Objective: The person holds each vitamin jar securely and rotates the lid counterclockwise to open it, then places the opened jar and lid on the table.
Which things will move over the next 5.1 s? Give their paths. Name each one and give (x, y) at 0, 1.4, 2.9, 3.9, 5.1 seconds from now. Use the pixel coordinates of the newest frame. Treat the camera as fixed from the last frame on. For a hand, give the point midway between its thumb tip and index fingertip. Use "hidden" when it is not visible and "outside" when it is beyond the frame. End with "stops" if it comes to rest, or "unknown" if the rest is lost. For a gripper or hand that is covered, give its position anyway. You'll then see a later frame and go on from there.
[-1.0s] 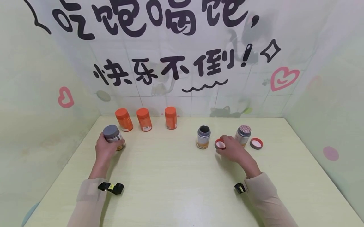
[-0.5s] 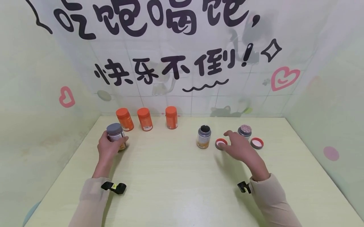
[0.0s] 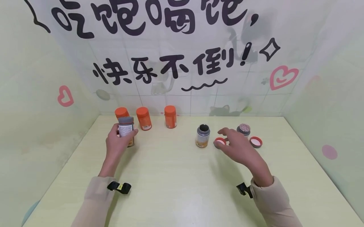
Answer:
gray vitamin jar with white label: (127, 132) (199, 160) (194, 159) stops
gray lid with red inner rim: (126, 120) (208, 152) (202, 153) stops
left hand: (125, 125) (195, 159) (191, 157) stops
right hand: (211, 138) (198, 150) stops

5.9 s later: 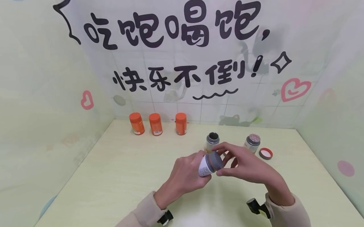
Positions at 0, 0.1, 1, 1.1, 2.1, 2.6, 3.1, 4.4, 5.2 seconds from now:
gray vitamin jar with white label: (205, 166) (205, 167) (205, 167) (205, 167) (180, 142) (175, 142) stops
gray lid with red inner rim: (214, 161) (214, 162) (215, 162) (215, 162) (230, 148) (229, 144) (211, 139) (186, 149) (190, 150)
left hand: (203, 166) (203, 166) (202, 166) (202, 165) (178, 135) (172, 138) (170, 141) (146, 133) (135, 127)
right hand: (208, 161) (207, 158) (208, 162) (208, 162) (223, 151) (220, 143) (202, 138) (181, 147) (203, 155)

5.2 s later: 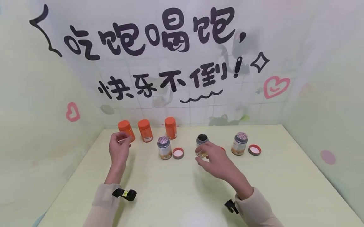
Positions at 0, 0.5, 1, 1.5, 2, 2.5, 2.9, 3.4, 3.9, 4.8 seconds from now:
orange vitamin jar: (128, 132) (128, 132) (128, 134) (125, 136) (144, 149) (186, 161) (199, 172) stops
orange screw lid: (124, 125) (124, 125) (124, 125) (125, 127) (144, 137) (192, 153) (204, 161) stops
left hand: (123, 134) (118, 129) (123, 129) (122, 130) (145, 142) (188, 160) (193, 170) stops
right hand: (191, 157) (199, 153) (201, 153) (201, 153) (200, 155) (193, 152) (196, 163) stops

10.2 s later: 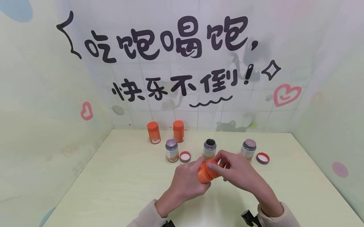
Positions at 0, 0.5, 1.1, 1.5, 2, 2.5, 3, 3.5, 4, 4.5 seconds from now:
orange vitamin jar: (204, 176) (204, 176) (205, 175) (206, 175) (209, 173) (213, 165) (235, 164) (263, 173) (261, 176) (259, 178)
orange screw lid: (212, 169) (213, 169) (213, 169) (218, 169) (227, 162) (244, 159) (273, 156) (292, 158) (291, 163) (282, 174)
left hand: (203, 173) (203, 173) (203, 173) (204, 175) (210, 173) (215, 163) (234, 159) (260, 171) (257, 173) (245, 168)
right hand: (205, 165) (205, 162) (204, 169) (210, 171) (220, 164) (233, 158) (258, 154) (273, 158) (273, 164) (269, 173)

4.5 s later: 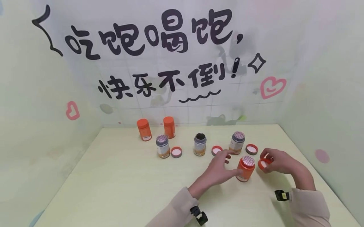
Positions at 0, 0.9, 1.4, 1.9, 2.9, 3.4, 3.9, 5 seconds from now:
orange screw lid: (264, 165) (259, 170) stops
orange vitamin jar: (145, 132) (145, 132) (145, 132) (143, 132) (180, 153) (206, 178) (202, 176) (199, 173)
orange screw lid: (143, 123) (143, 123) (143, 123) (141, 123) (184, 145) (211, 168) (209, 167) (206, 167)
left hand: (233, 160) (138, 136) (136, 128) (138, 127) (182, 152) (201, 172) (202, 171) (199, 169)
right hand: (256, 164) (250, 169) (250, 169) (255, 162) (227, 150) (205, 167) (205, 166) (197, 165)

